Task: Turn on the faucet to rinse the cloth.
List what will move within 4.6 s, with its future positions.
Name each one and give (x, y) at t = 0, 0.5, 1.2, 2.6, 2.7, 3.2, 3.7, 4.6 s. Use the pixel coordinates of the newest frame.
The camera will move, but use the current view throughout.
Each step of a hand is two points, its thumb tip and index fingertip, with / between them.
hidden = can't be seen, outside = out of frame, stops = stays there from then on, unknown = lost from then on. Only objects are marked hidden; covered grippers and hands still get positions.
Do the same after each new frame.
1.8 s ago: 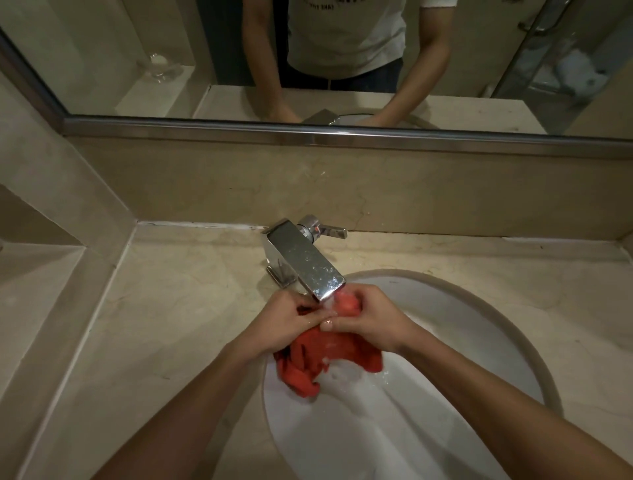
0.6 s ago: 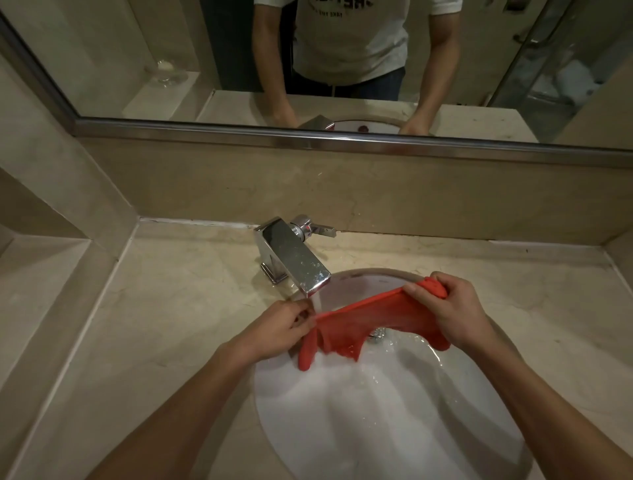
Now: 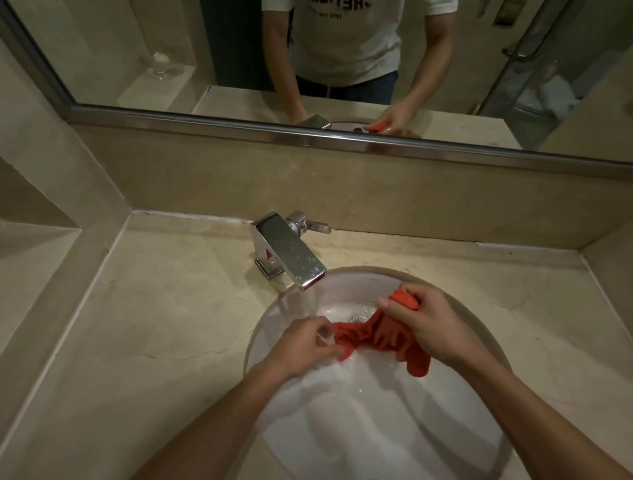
red cloth: (384, 335) (367, 332) (358, 332) (332, 324) (315, 331) (300, 339) (296, 332) (302, 331)
left hand: (347, 350)/(334, 334) (322, 341)/(325, 337) (308, 314)/(308, 303) (294, 290)/(303, 295) (292, 289)/(301, 295) (318, 315)/(312, 301) (293, 323)/(302, 311) (319, 306)/(315, 306)
right hand: (376, 299)/(401, 313) (371, 293)/(376, 302) (389, 305)/(420, 321) (352, 291)/(366, 312) (330, 293)/(338, 312) (335, 303)/(310, 324) (315, 312)/(312, 311) (308, 355)/(316, 347)

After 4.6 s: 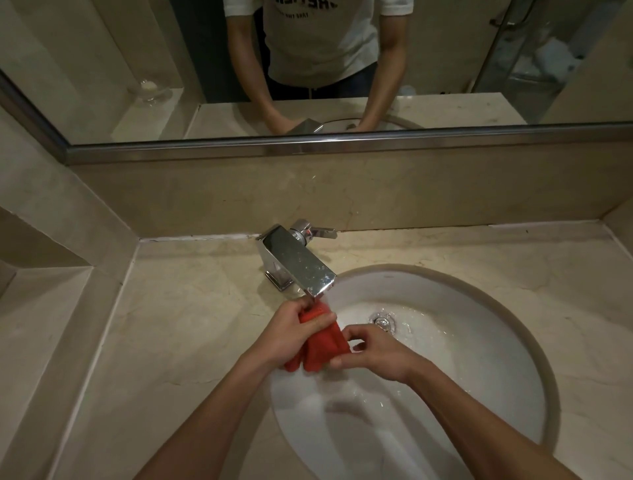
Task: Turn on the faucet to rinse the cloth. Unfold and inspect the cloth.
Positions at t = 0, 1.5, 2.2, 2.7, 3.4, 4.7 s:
red cloth: (320, 340) (336, 348) (325, 329) (335, 339) (487, 380) (469, 345)
left hand: (334, 312)/(331, 313) (309, 306)/(314, 311) (323, 315)/(325, 301) (332, 340)/(331, 312) (457, 357)/(442, 352) (341, 253)/(318, 281)
right hand: (330, 364)/(338, 355) (338, 306)/(337, 311) (351, 216)/(324, 225) (341, 294)/(336, 315) (484, 329)/(471, 340) outside/(607, 320)

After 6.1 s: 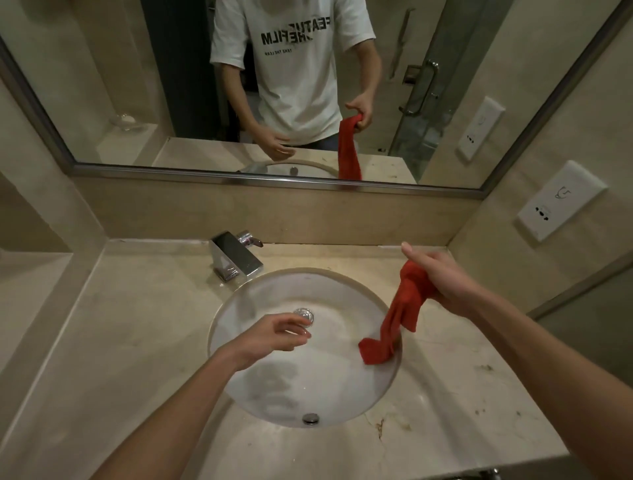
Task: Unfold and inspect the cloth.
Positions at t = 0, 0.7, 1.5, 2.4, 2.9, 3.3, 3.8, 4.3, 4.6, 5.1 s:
red cloth: (400, 309) (375, 290) (330, 313) (319, 310) (323, 311) (319, 306) (327, 300) (286, 313) (275, 311) (261, 320)
left hand: (306, 342)/(311, 325) (342, 342)/(347, 329) (291, 320)/(284, 289) (285, 279)/(291, 271) (292, 287)/(289, 289) (325, 261)/(320, 266) (340, 260)/(338, 264) (313, 273)/(310, 275) (304, 274)/(298, 277) (280, 286)/(276, 291)
right hand: (399, 244)/(401, 268) (392, 218)/(401, 236) (394, 243)/(395, 262) (375, 277)/(378, 292) (376, 277)/(380, 300) (365, 294)/(366, 306) (341, 299)/(333, 317) (302, 317)/(298, 310) (290, 302)/(286, 308) (281, 303)/(270, 311)

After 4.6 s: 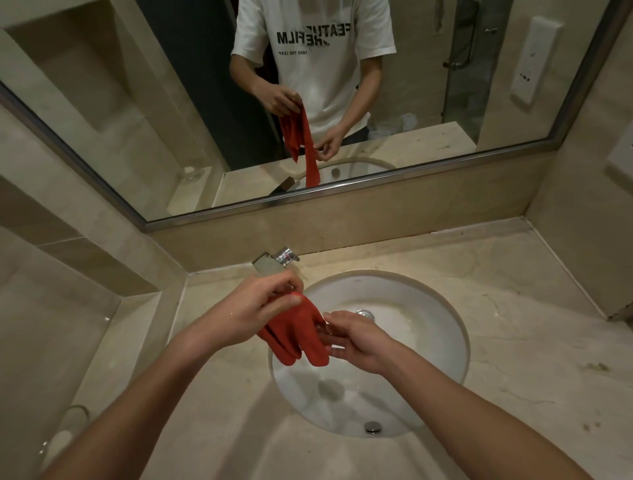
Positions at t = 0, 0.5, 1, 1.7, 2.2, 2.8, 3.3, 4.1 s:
red cloth: (296, 330) (285, 338) (301, 329) (300, 327) (313, 331) (322, 326) (325, 318) (316, 320)
left hand: (303, 295)/(300, 298) (287, 308)/(283, 313) (278, 303)/(275, 308) (277, 299)/(275, 306) (282, 298)/(280, 304) (282, 297)/(293, 287) (303, 287)/(301, 294) (278, 294)/(286, 285)
right hand: (321, 315)/(320, 321) (310, 318)/(306, 324) (352, 331)/(348, 327) (356, 315)/(352, 319) (377, 319)/(377, 318) (383, 316)/(366, 321) (382, 310)/(377, 308) (369, 302)/(361, 292)

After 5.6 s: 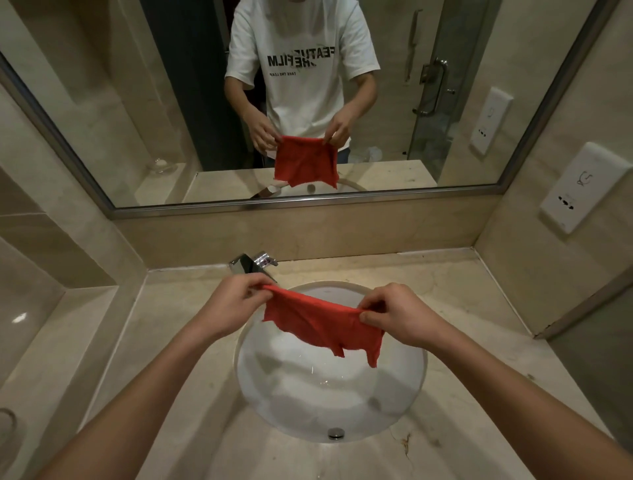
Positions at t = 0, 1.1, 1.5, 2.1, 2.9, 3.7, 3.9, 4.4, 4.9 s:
red cloth: (321, 321) (349, 346) (354, 331) (348, 341) (323, 346) (311, 333) (316, 328) (306, 317) (309, 302)
left hand: (270, 292)/(277, 295) (322, 349)/(307, 337) (328, 336)/(329, 324) (323, 361)/(331, 324) (285, 328)/(291, 311) (270, 320)/(279, 293) (272, 312)/(280, 287) (272, 292)/(278, 284) (277, 265)/(276, 271)
right hand: (361, 314)/(356, 316) (352, 298)/(357, 303) (371, 289)/(377, 294) (367, 293)/(373, 301) (364, 317)/(349, 316) (345, 302)/(336, 294) (350, 293)/(342, 286) (358, 287)/(356, 288) (362, 264)/(361, 277)

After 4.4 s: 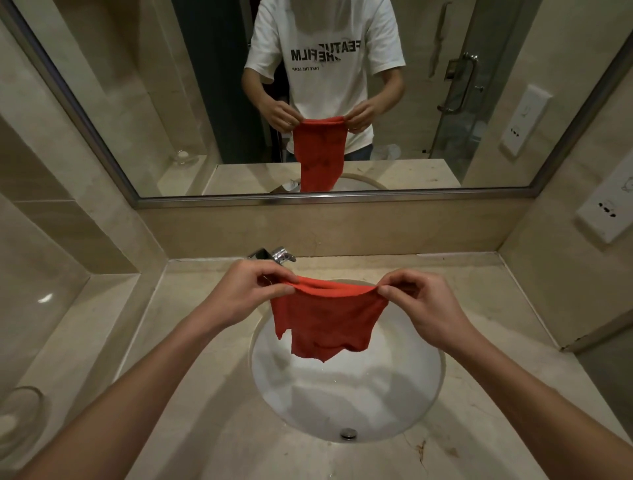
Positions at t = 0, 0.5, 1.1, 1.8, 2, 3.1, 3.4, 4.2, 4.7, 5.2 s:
red cloth: (326, 317) (331, 302) (331, 298) (326, 313) (324, 311) (326, 322) (326, 320) (335, 301) (346, 315) (330, 341)
left hand: (293, 289)/(299, 281) (299, 262)/(299, 268) (299, 264)/(294, 264) (291, 275)/(291, 274) (293, 274)/(292, 272) (295, 288)/(286, 278) (288, 306)/(293, 291) (296, 261)/(281, 267) (306, 273)/(305, 269) (340, 282)/(335, 272)
right hand: (380, 289)/(379, 290) (387, 265)/(385, 278) (395, 263)/(387, 261) (389, 278)/(380, 271) (390, 274)/(385, 273) (388, 291)/(379, 296) (381, 301)/(396, 301) (400, 264)/(394, 253) (398, 285)/(369, 290) (329, 316)/(352, 303)

